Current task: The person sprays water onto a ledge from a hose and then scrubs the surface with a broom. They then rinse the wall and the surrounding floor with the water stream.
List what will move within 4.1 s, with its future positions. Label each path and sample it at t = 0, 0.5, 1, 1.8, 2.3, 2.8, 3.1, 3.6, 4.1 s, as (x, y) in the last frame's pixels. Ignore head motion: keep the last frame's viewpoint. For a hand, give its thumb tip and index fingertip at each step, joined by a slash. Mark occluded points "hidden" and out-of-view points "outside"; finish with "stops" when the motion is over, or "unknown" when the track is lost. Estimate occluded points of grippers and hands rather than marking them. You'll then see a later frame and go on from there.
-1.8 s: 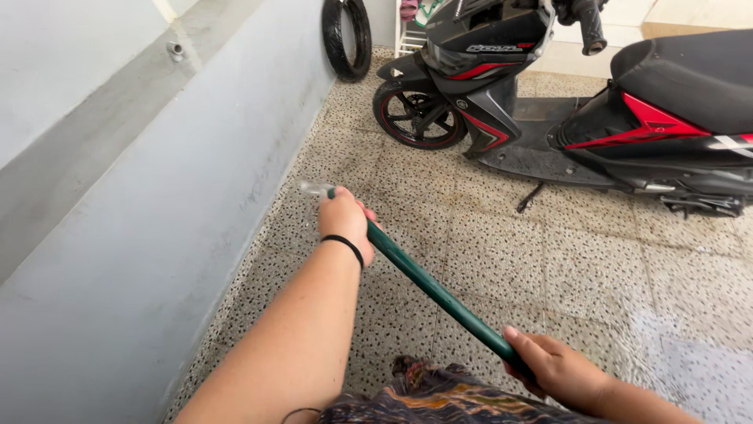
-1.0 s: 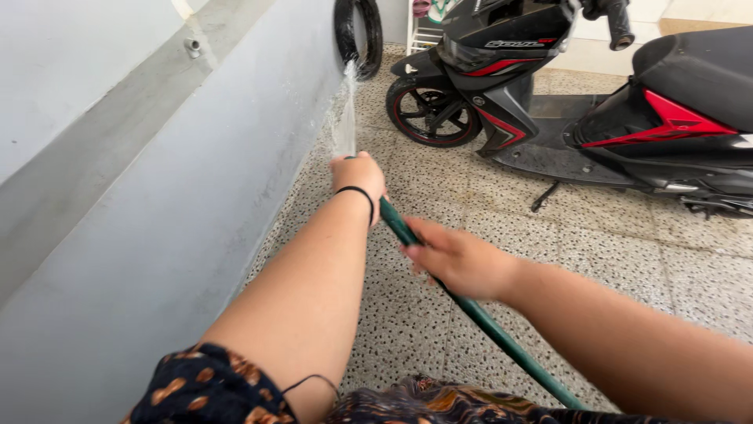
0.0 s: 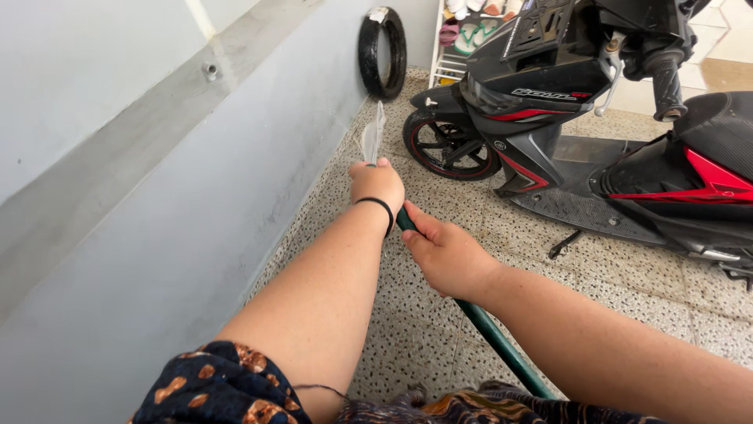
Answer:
green garden hose: (476, 316) (457, 300) (461, 305) (459, 304) (461, 303) (461, 308) (461, 307) (462, 313) (465, 314)
left hand: (381, 161)/(369, 169) (375, 161)/(364, 167) (381, 164)/(368, 170) (386, 163)/(376, 171) (393, 152)/(385, 160) (389, 165)/(379, 173) (391, 164)/(377, 170) (390, 173)/(377, 185) (393, 178)/(379, 188)
right hand: (404, 237)/(406, 205) (384, 220)/(385, 188) (396, 230)/(398, 201) (396, 226)/(398, 200) (398, 222)/(402, 195) (396, 229)/(398, 202) (394, 226)/(401, 202) (396, 233)/(399, 210) (403, 238)/(401, 212)

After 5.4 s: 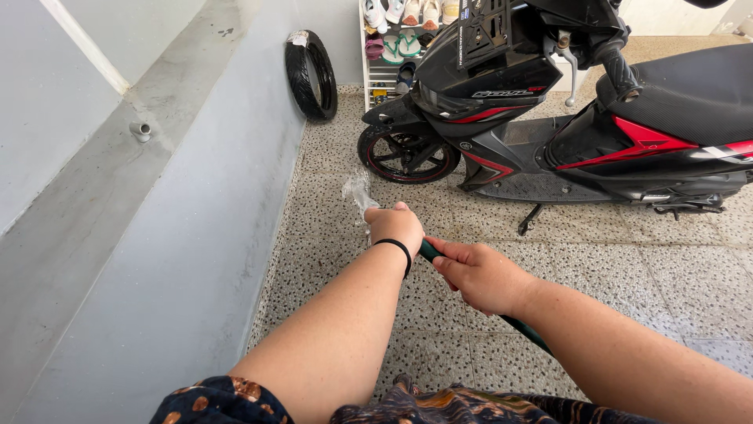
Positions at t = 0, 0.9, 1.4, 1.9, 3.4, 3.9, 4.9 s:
green garden hose: (514, 323) (423, 245) (421, 248) (408, 246) (409, 243) (415, 239) (552, 324)
left hand: (398, 205)/(376, 214) (396, 197)/(373, 199) (399, 200)/(370, 194) (385, 196)/(364, 194) (384, 190)/(362, 188) (392, 186)/(371, 187) (413, 225)/(364, 239)
right hand: (436, 263)/(421, 237) (425, 259)/(416, 232) (422, 262)/(417, 231) (409, 261)/(406, 228) (409, 258)/(406, 224) (418, 254)/(413, 222) (448, 271)/(432, 256)

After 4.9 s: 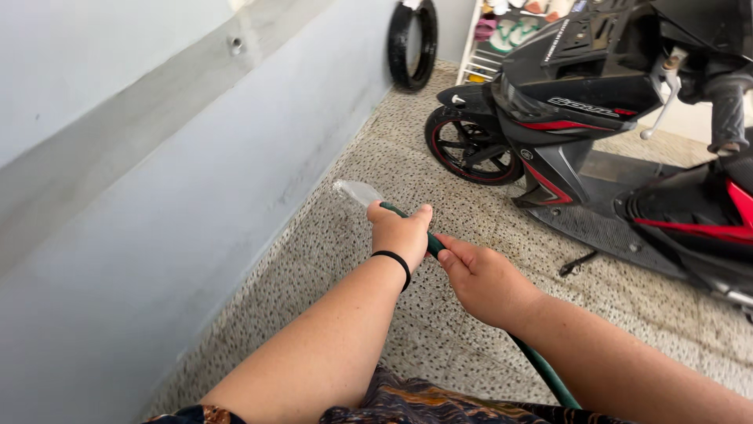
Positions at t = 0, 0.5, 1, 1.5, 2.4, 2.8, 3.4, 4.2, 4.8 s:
green garden hose: (529, 353) (552, 392) outside outside outside outside outside outside hidden
left hand: (427, 204)/(379, 203) (393, 282)/(342, 291) outside outside outside outside outside unknown
right hand: (441, 258)/(434, 240) (440, 336)/(419, 313) outside outside outside unknown

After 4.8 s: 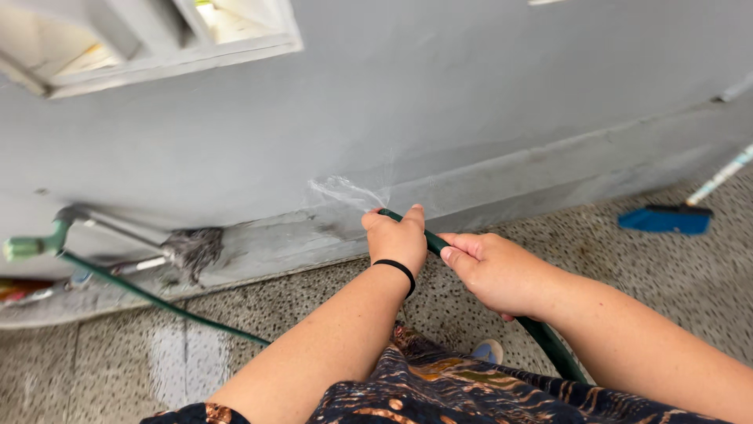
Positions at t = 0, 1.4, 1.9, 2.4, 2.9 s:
green garden hose: (539, 333) (385, 301) (387, 291) (394, 280) (375, 274)
left hand: (417, 207)/(380, 215) (273, 306)/(254, 332) (277, 288)/(261, 312) (258, 290)/(272, 290) (254, 331)/(239, 321)
right hand: (441, 251)/(425, 237) (232, 296)/(232, 307) (239, 286)/(241, 298) (298, 303)/(267, 280) (258, 301)/(251, 298)

